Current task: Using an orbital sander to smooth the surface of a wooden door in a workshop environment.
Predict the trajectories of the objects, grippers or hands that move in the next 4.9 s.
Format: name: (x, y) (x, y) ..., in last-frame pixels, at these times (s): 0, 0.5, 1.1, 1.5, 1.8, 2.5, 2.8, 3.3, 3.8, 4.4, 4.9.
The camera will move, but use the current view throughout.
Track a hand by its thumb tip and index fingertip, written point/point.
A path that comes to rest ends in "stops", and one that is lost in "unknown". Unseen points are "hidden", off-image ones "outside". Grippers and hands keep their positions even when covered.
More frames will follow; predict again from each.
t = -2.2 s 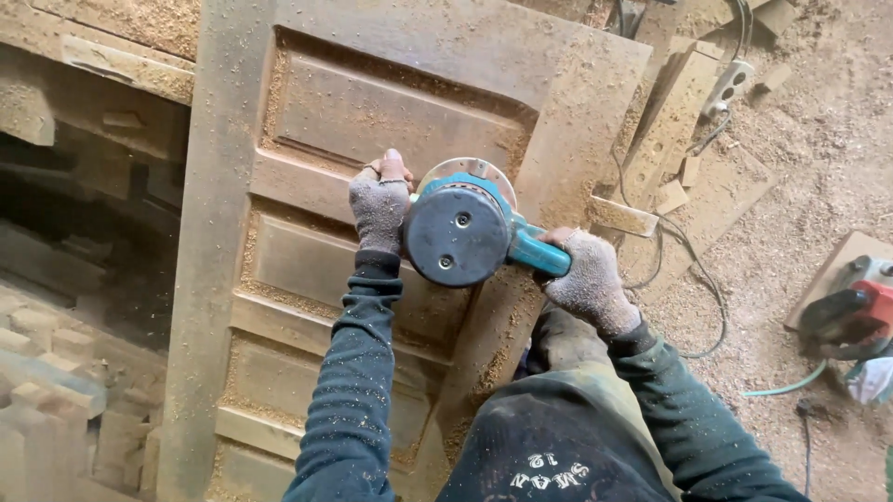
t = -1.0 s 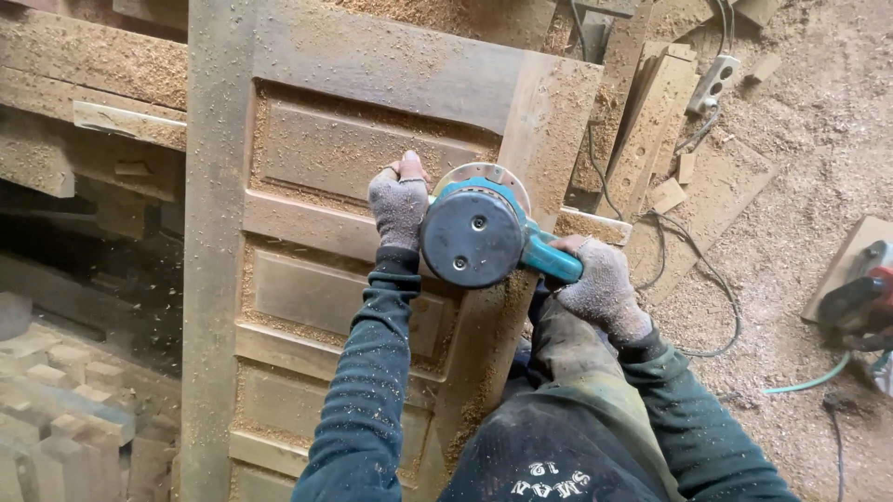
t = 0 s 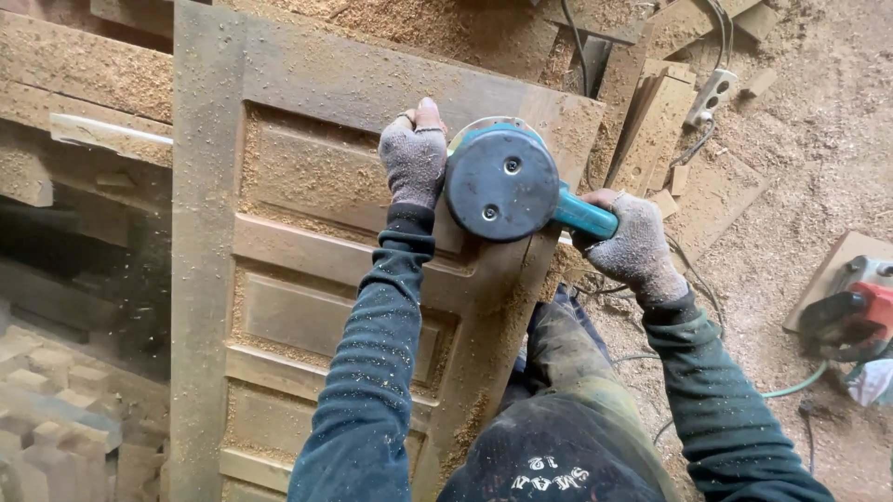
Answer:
teal and black power sander: (505, 184) (499, 178) (505, 188) (494, 229) (480, 268) (472, 305) (480, 311) (439, 299) (363, 275) (286, 248) (232, 232)
left hand: (426, 101)/(440, 128) (417, 96)/(436, 127) (425, 104)/(444, 135) (416, 146)/(434, 173) (404, 186)/(425, 212) (390, 234)/(413, 254) (393, 245)/(415, 265) (342, 247)/(369, 263) (269, 238)/(302, 248) (197, 228)/(233, 236) (150, 220)/(185, 225)
right hand: (571, 232)/(576, 201) (579, 225)/(573, 195) (581, 236)/(577, 208) (560, 277)/(567, 239) (549, 302)/(554, 269) (541, 337)/(543, 300) (547, 334)/(543, 300) (510, 313)/(497, 281) (440, 280)/(427, 249) (370, 252)/(354, 223) (325, 230)/(302, 205)

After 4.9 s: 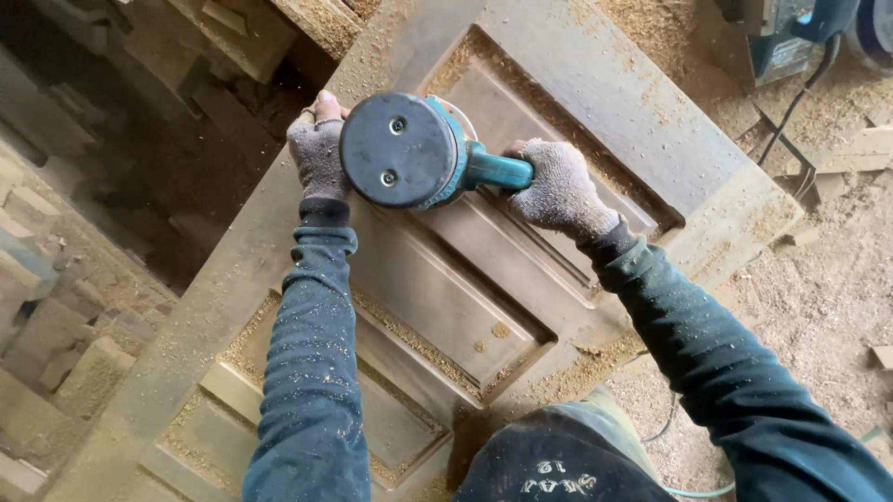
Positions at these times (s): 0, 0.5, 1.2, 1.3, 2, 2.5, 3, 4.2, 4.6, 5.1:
teal and black power sander: (405, 151) (369, 121) (394, 88) (403, 76) (455, 5) outside outside (554, 88) (598, 130) (643, 181)
left hand: (323, 91)/(349, 116) (288, 65)/(316, 95) (309, 23)/(337, 57) (315, 12)/(345, 46) outside outside outside outside/(487, 31) (517, 36)/(525, 70) (567, 80)/(577, 113)
right hand: (507, 198)/(497, 161) (476, 160)/(467, 146) (493, 138)/(482, 123) (502, 129)/(497, 115) (515, 77)/(540, 66) (553, 66)/(549, 53) (562, 59)/(557, 38) (627, 157)/(634, 121) (658, 194)/(663, 160) (697, 233)/(711, 197)

